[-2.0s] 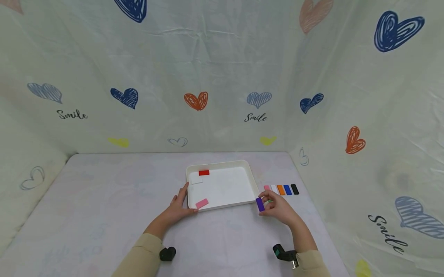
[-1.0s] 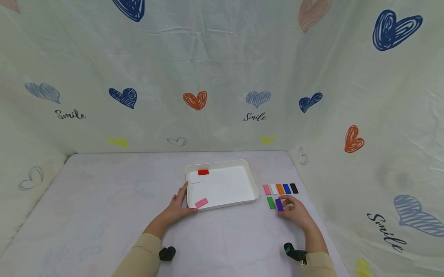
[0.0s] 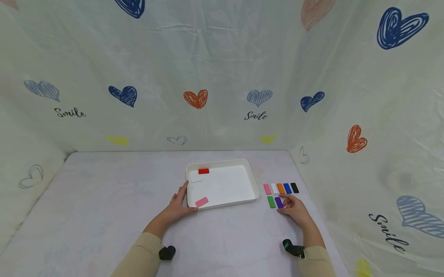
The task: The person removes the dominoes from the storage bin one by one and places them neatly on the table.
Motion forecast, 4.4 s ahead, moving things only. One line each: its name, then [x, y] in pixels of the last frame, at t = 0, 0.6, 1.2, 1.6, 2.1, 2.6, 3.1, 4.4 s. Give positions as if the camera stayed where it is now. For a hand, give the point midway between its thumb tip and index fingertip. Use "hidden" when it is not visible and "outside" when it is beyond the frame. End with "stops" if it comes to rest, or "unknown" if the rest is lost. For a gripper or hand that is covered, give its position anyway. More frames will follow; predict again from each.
right hand: [278, 204] [278, 203] [278, 203] [278, 203] [276, 198] [253, 197] [227, 196] [198, 204]

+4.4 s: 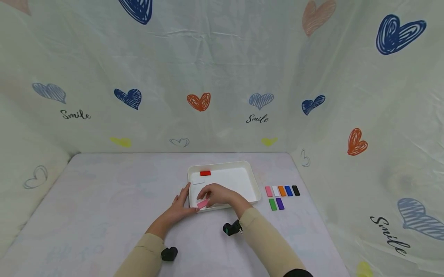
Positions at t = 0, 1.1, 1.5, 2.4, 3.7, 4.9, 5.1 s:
pink domino: [203, 204] [204, 198] [205, 199] [219, 194] [264, 198] [286, 200] [287, 201]
right hand: [200, 205] [200, 203] [201, 203] [215, 198] [261, 201] [285, 203] [285, 204]

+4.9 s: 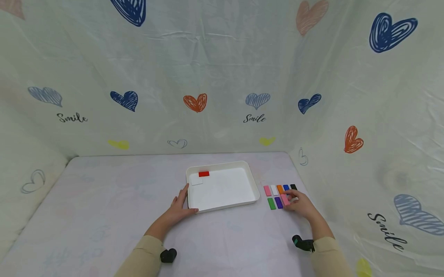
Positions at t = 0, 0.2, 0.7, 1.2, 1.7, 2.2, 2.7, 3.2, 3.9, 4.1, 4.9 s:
right hand: [283, 202] [284, 203] [284, 204] [284, 204] [284, 204] [284, 204] [282, 196] [263, 189] [230, 185] [224, 184] [200, 180]

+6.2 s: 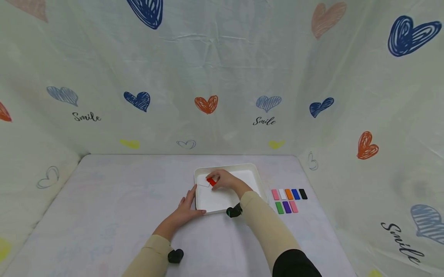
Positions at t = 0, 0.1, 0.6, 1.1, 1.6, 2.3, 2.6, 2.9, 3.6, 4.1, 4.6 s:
red domino: [212, 182] [212, 182] [211, 184] [211, 186] [214, 189] [222, 190] [229, 192] [239, 192] [264, 195] [279, 198] [292, 201]
right hand: [206, 186] [206, 186] [207, 187] [208, 188] [212, 192] [220, 193] [226, 194] [237, 196] [262, 198] [278, 200] [291, 203]

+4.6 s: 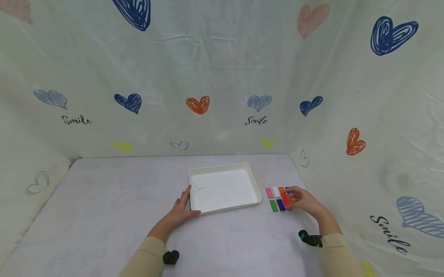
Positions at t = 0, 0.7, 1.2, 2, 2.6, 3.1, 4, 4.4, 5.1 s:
red domino: [285, 199] [294, 201] stops
right hand: [284, 201] [292, 204] [293, 205] [293, 206] [293, 205] [290, 199] [260, 195] [248, 194] [230, 187]

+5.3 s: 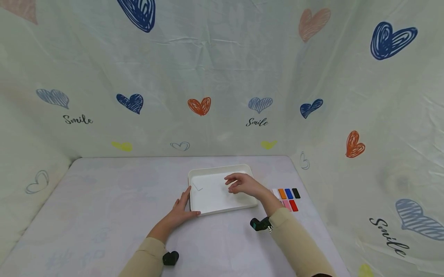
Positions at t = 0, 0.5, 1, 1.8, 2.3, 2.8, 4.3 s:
right hand: [225, 186] [213, 185] [204, 186] [197, 185] [195, 187] [195, 188] [196, 191]

